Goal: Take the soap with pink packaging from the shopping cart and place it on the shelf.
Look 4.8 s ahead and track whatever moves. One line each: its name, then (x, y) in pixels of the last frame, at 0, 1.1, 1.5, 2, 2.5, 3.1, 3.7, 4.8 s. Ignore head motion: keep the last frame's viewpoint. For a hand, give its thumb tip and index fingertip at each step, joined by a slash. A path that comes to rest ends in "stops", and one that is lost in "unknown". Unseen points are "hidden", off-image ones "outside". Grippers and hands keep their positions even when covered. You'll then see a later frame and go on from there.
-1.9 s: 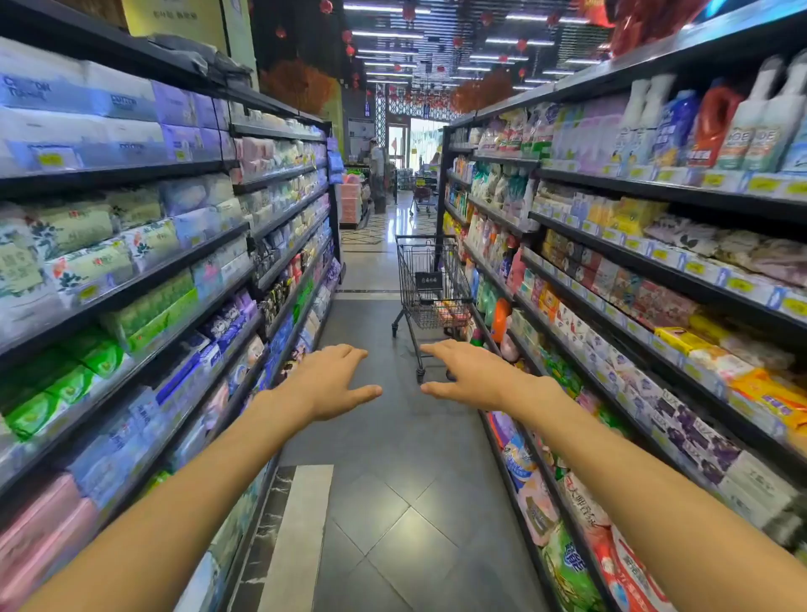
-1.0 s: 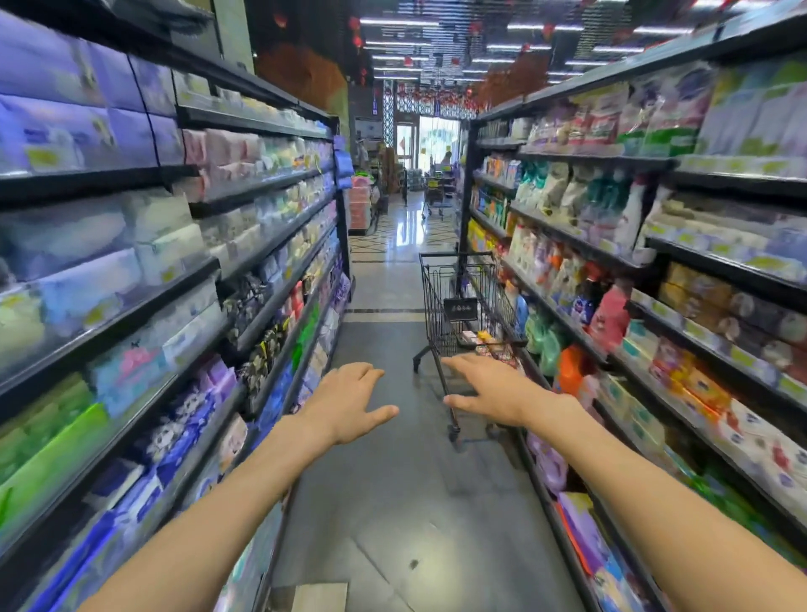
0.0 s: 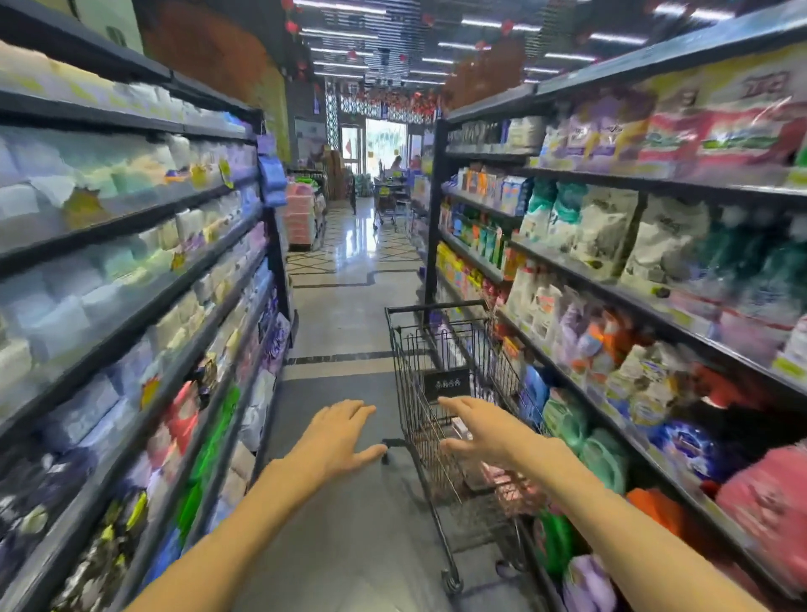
pink and white soap box: hidden (489, 463) (489, 463) (489, 463) (489, 463) (490, 461) (478, 444) (488, 432)
pink and peach soap box: hidden (504, 494) (504, 494) (504, 494) (504, 494) (504, 494) (501, 491) (505, 464)
left hand: (387, 445)/(372, 402) (476, 314)/(482, 317) (506, 351)/(519, 356) (488, 424)/(501, 424) (476, 455)/(494, 456) (479, 457)/(492, 455) (469, 441)/(479, 439) (475, 425)/(485, 424)
right hand: (439, 443)/(439, 393) (498, 328)/(512, 319) (524, 364)/(548, 362) (502, 429)/(520, 435) (491, 456)/(507, 463) (495, 449)/(511, 455) (505, 478)/(529, 490) (506, 460)/(510, 454)

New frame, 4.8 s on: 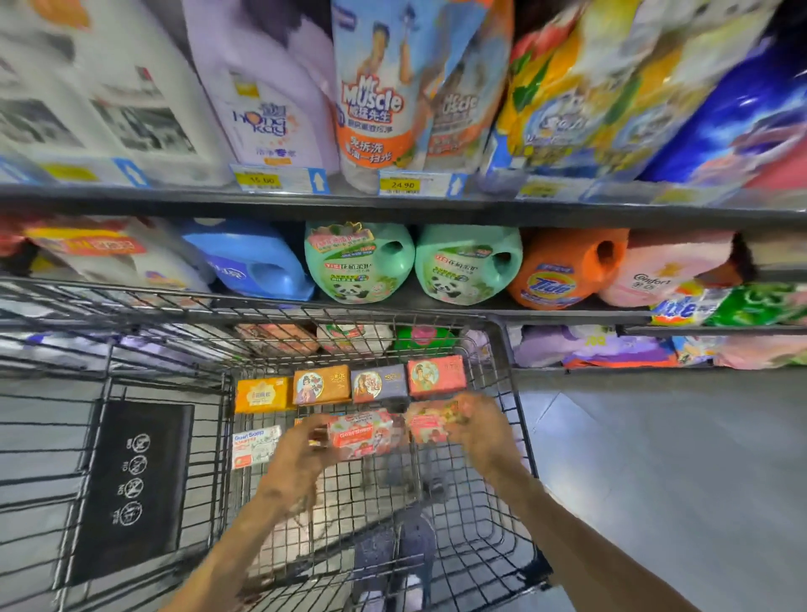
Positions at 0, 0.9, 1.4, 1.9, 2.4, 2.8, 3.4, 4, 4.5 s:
pink and white soap box: (362, 433) outside hidden hidden hidden outside outside outside outside
pink and peach soap box: (432, 423) outside hidden hidden hidden hidden outside outside outside
left hand: (340, 462)/(336, 430) outside unknown
right hand: (449, 428)/(446, 417) outside unknown

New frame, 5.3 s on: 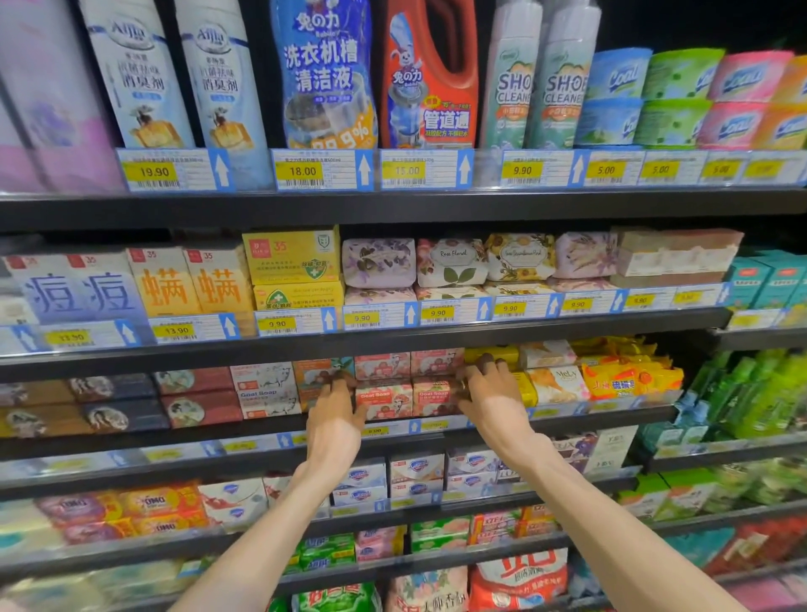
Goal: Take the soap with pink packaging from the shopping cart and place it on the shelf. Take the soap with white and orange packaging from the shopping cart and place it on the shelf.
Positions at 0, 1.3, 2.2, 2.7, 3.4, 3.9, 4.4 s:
pink and peach soap box: (438, 397) (432, 414) hidden hidden hidden hidden hidden
left hand: (365, 403)/(350, 393) (111, 590)/(77, 545) unknown
right hand: (464, 413)/(469, 388) (207, 538)/(193, 481) unknown

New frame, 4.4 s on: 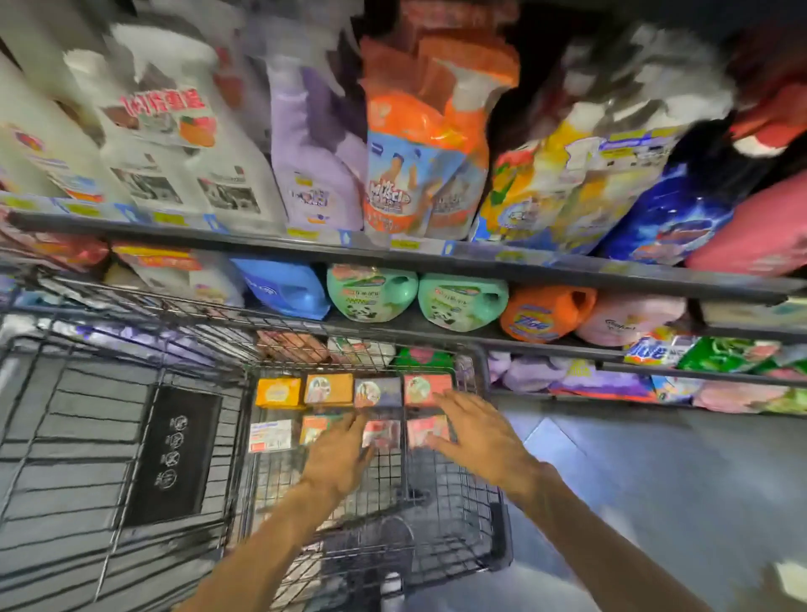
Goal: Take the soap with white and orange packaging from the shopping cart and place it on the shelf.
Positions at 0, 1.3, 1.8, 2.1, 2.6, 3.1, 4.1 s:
pink and white soap box: (381, 435) (366, 442) (360, 452) (361, 434) (437, 386) outside hidden
pink and peach soap box: (427, 432) (420, 427) (407, 449) (419, 442) (524, 420) outside hidden
left hand: (374, 440)/(365, 407) (358, 456)/(358, 433) (346, 467)/(355, 439) (346, 448)/(352, 419) (417, 397)/(421, 364) outside unknown
right hand: (428, 432)/(434, 386) (429, 418)/(438, 407) (411, 446)/(418, 434) (439, 443)/(440, 430) (563, 455)/(569, 425) outside unknown

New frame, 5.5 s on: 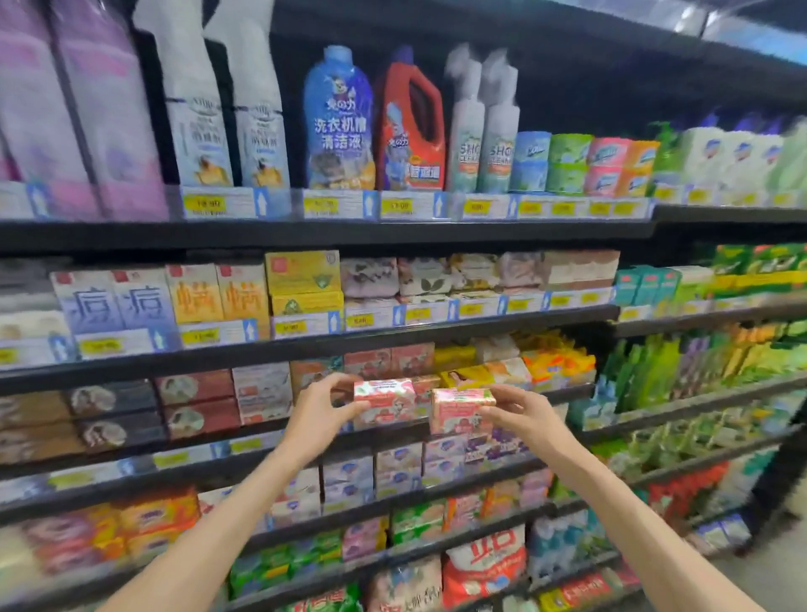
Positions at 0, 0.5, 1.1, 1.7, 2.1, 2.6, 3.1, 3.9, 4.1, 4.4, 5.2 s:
pink and white soap box: (385, 401) (372, 378) (373, 375) (369, 376) (369, 376) (369, 376) hidden hidden hidden hidden hidden
pink and peach soap box: (462, 410) (437, 372) (419, 370) (417, 368) (417, 366) (417, 366) hidden hidden hidden hidden hidden
left hand: (371, 404)/(362, 384) (361, 375)/(346, 374) (355, 380)/(347, 386) (357, 381)/(347, 381) (343, 411)/(329, 400) outside unknown
right hand: (480, 410)/(484, 390) (451, 365)/(455, 356) (437, 363)/(440, 360) (432, 360)/(442, 365) (418, 388)/(417, 380) (243, 567)/(216, 528) unknown

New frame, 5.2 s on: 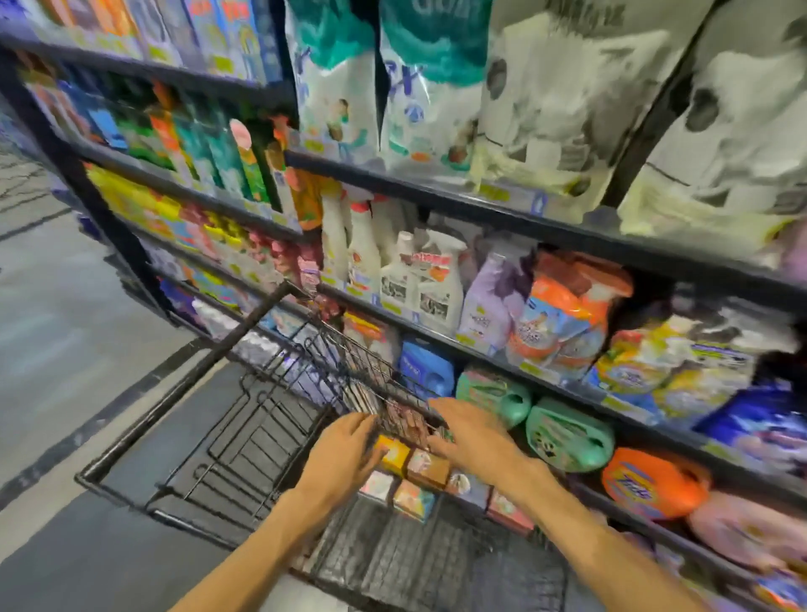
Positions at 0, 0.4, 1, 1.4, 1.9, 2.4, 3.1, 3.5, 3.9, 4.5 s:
white soap box: (377, 486) (377, 486) (375, 478) (376, 475) (369, 469) (374, 459) (619, 472) outside hidden hidden
orange and teal soap box: (414, 500) (414, 500) (414, 500) (414, 500) (409, 495) (418, 481) (729, 574) hidden hidden hidden
left hand: (388, 443)/(375, 417) (375, 459)/(366, 443) (379, 485)/(360, 479) (371, 483)/(364, 470) (364, 476)/(356, 466) (358, 465)/(360, 452) (579, 456)/(593, 424) outside unknown
right hand: (429, 435)/(432, 400) (425, 460)/(432, 435) (420, 515)/(429, 498) (416, 493)/(424, 494) (406, 493)/(416, 502) (424, 486)/(432, 480) outside/(786, 611) unknown

